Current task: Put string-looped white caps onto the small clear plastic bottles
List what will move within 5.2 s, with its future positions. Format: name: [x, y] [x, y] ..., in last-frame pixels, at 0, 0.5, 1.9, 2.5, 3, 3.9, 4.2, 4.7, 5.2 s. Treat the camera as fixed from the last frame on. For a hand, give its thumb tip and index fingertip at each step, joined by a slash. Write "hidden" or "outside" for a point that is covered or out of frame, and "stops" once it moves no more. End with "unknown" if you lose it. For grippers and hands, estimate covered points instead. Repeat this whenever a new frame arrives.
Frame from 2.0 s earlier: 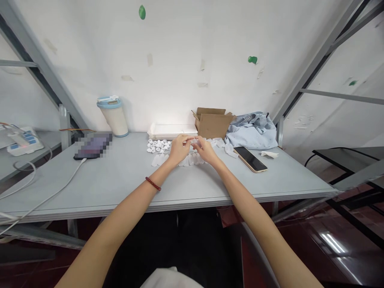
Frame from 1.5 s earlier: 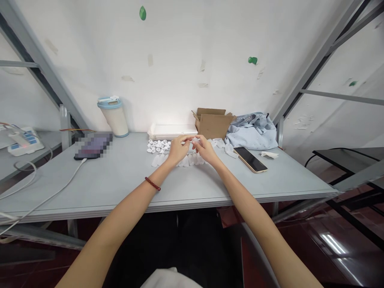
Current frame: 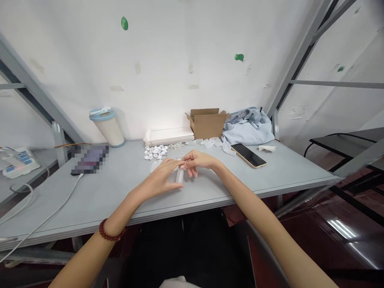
small clear plastic bottle: [179, 175] [155, 187] [153, 184] stops
small clear plastic bottle: hidden hidden hidden hidden [192, 145] [182, 146] stops
white cap with string loop: hidden hidden hidden [176, 138] [166, 142] [173, 145] [174, 146] stops
left hand: [183, 184]/[188, 166] [160, 194]/[161, 179] [175, 150]/[178, 153] [177, 140]/[177, 142] [168, 143]/[167, 143] [175, 146]/[175, 148] stops
right hand: [182, 169]/[181, 170] [185, 153]/[186, 155] [201, 145]/[195, 141] [192, 142]/[188, 144] [194, 146]/[192, 146] [182, 149]/[187, 146] [181, 151]/[186, 147] [181, 150]/[186, 148] [180, 153]/[183, 148]

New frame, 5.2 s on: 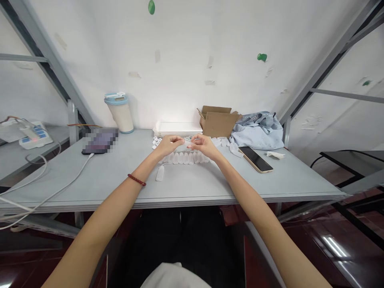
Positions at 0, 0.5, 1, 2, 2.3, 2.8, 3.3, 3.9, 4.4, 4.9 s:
small clear plastic bottle: [188, 143] [186, 144] [190, 137] [172, 173] [168, 173] stops
small clear plastic bottle: hidden hidden hidden hidden hidden hidden hidden hidden [214, 143] [206, 140]
left hand: [185, 141]/[184, 144] [185, 140]/[181, 148] [188, 138]/[186, 139] [173, 182]/[175, 167] [167, 182]/[170, 167] [165, 180]/[169, 166] [182, 144]/[184, 145] [174, 142]/[181, 141] [178, 138]/[181, 136] [183, 136]/[182, 138]
right hand: [188, 147]/[192, 142] [185, 148]/[184, 141] [190, 135]/[189, 137] [183, 162]/[184, 169] [184, 158]/[185, 164] [187, 153]/[187, 159] [210, 139]/[206, 138] [217, 144]/[209, 139] [220, 145]/[212, 141] unknown

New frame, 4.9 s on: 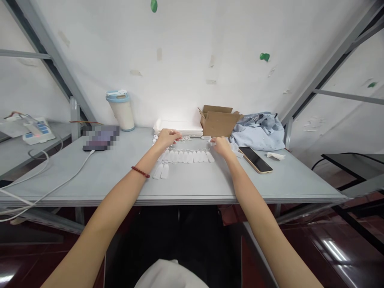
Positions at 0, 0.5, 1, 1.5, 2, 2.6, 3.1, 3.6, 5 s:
small clear plastic bottle: [206, 140] [194, 136] [192, 139] [191, 140] [188, 142] [189, 140] [190, 140] [190, 136] [172, 173]
left hand: [182, 135]/[182, 137] [187, 136]/[184, 137] [188, 137]/[186, 137] [189, 136]/[185, 138] [190, 136]/[185, 139] [190, 135]/[188, 136] [190, 138]/[190, 138] [189, 137]/[190, 137] [173, 180]/[175, 168]

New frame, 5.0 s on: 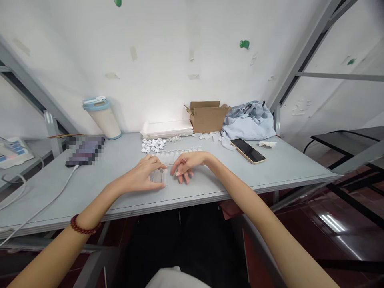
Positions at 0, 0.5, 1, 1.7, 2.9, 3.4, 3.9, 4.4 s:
small clear plastic bottle: hidden hidden hidden [203, 138] [177, 144] stops
left hand: [166, 185]/[167, 171] [163, 182]/[164, 170] [171, 142]/[174, 143] [171, 137]/[169, 139] [176, 141]/[175, 143] [178, 141]/[175, 142] [176, 142]/[176, 142] [174, 144]/[174, 142]
right hand: [175, 178]/[172, 178] [173, 179]/[167, 178] [204, 135]/[201, 133] [207, 140]/[200, 137] [178, 145]/[178, 141] [176, 145]/[177, 140] [176, 148]/[177, 139] [173, 144]/[171, 142]

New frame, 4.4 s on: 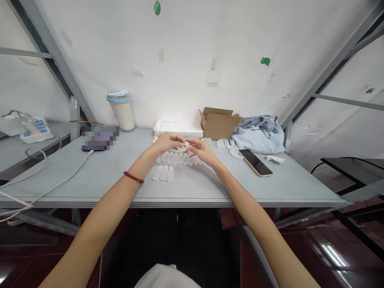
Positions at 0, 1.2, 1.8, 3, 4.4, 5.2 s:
small clear plastic bottle: [187, 144] [184, 160] [178, 177] [176, 172] stops
left hand: [186, 145]/[186, 143] [183, 166]/[187, 157] [176, 184]/[178, 173] [178, 178]/[178, 166] unknown
right hand: [185, 145]/[183, 142] [187, 157]/[187, 162] [187, 173]/[183, 175] [185, 173]/[180, 174] [211, 146]/[207, 143] [203, 142]/[201, 139]

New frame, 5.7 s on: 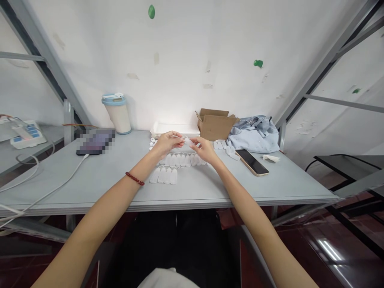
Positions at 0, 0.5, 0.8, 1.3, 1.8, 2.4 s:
left hand: [184, 139]/[180, 136] [183, 139]/[183, 138] [186, 139]/[184, 140] [187, 141]/[184, 142] [188, 142]/[184, 144] [189, 141]/[181, 147]

